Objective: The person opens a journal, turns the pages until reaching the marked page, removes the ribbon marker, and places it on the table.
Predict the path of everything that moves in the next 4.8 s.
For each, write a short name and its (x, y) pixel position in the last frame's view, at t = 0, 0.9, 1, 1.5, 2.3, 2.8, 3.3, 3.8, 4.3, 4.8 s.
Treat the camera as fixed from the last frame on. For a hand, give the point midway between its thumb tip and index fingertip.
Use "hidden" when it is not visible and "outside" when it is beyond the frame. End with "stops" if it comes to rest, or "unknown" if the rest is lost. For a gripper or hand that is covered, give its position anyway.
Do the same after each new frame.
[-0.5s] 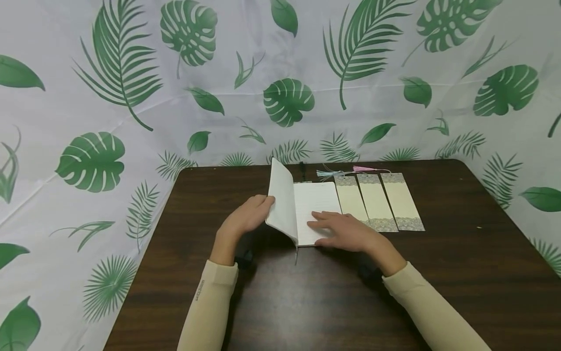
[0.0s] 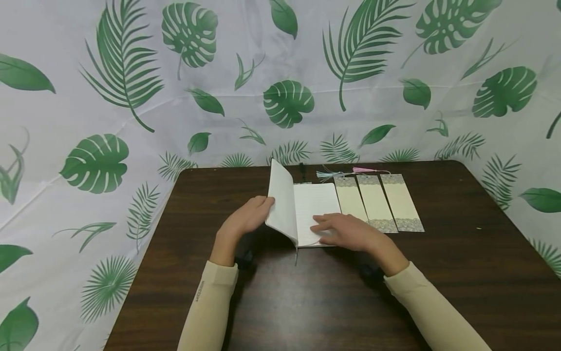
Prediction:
right hand: (319, 233) (318, 205) (310, 215) (299, 234) (310, 236) stops

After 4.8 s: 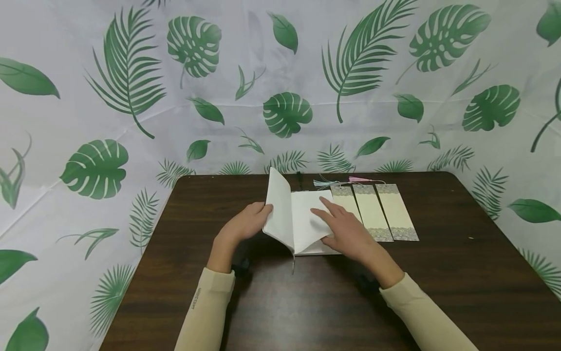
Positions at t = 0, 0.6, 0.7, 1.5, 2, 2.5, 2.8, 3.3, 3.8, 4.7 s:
right hand: (320, 225) (305, 226) (301, 231) (305, 247) (317, 242) (318, 240) (318, 240) (316, 241) (320, 240) (332, 231)

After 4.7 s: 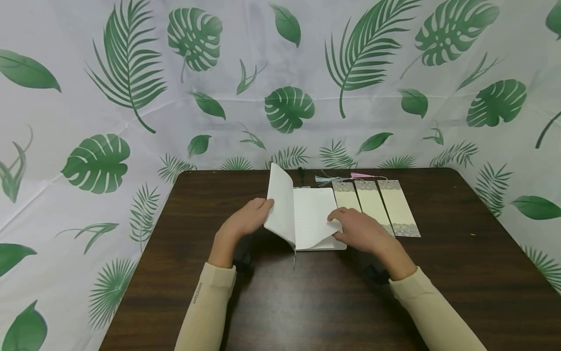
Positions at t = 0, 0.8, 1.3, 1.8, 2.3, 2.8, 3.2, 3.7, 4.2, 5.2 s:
right hand: (334, 228) (307, 237) (303, 244) (308, 246) (320, 237) (321, 236) (325, 235) (324, 212) (308, 219) (295, 238)

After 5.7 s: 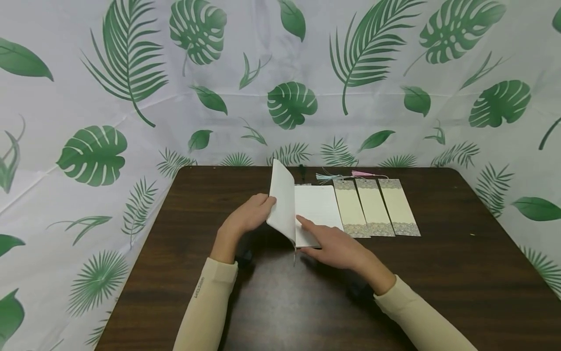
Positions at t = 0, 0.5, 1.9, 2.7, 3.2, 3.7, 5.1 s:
right hand: (302, 234) (316, 236) (333, 210) (304, 234) (297, 238) (300, 237) (325, 235)

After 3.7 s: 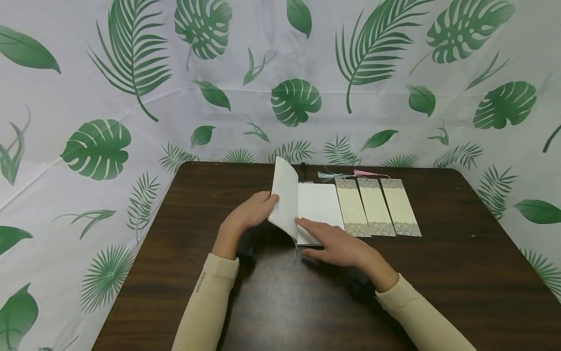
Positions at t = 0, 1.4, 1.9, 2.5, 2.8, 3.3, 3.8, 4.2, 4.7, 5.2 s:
right hand: (302, 235) (326, 234) (329, 228) (333, 204) (329, 196) (301, 224) (299, 230) (299, 232) (307, 237) (316, 234)

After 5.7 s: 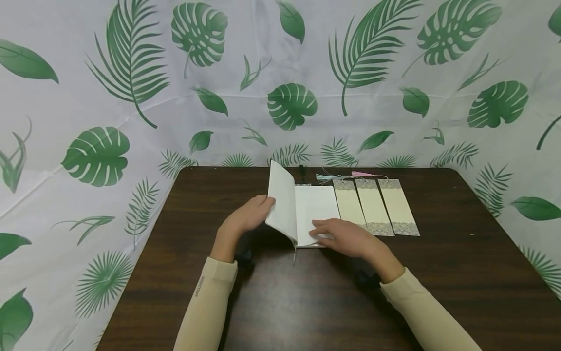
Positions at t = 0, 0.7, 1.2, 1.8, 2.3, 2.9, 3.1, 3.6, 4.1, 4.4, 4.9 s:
right hand: (317, 238) (316, 238) (319, 235) (329, 203) (311, 233) (299, 240) (299, 240) (308, 236) (313, 235) (318, 240) (322, 217)

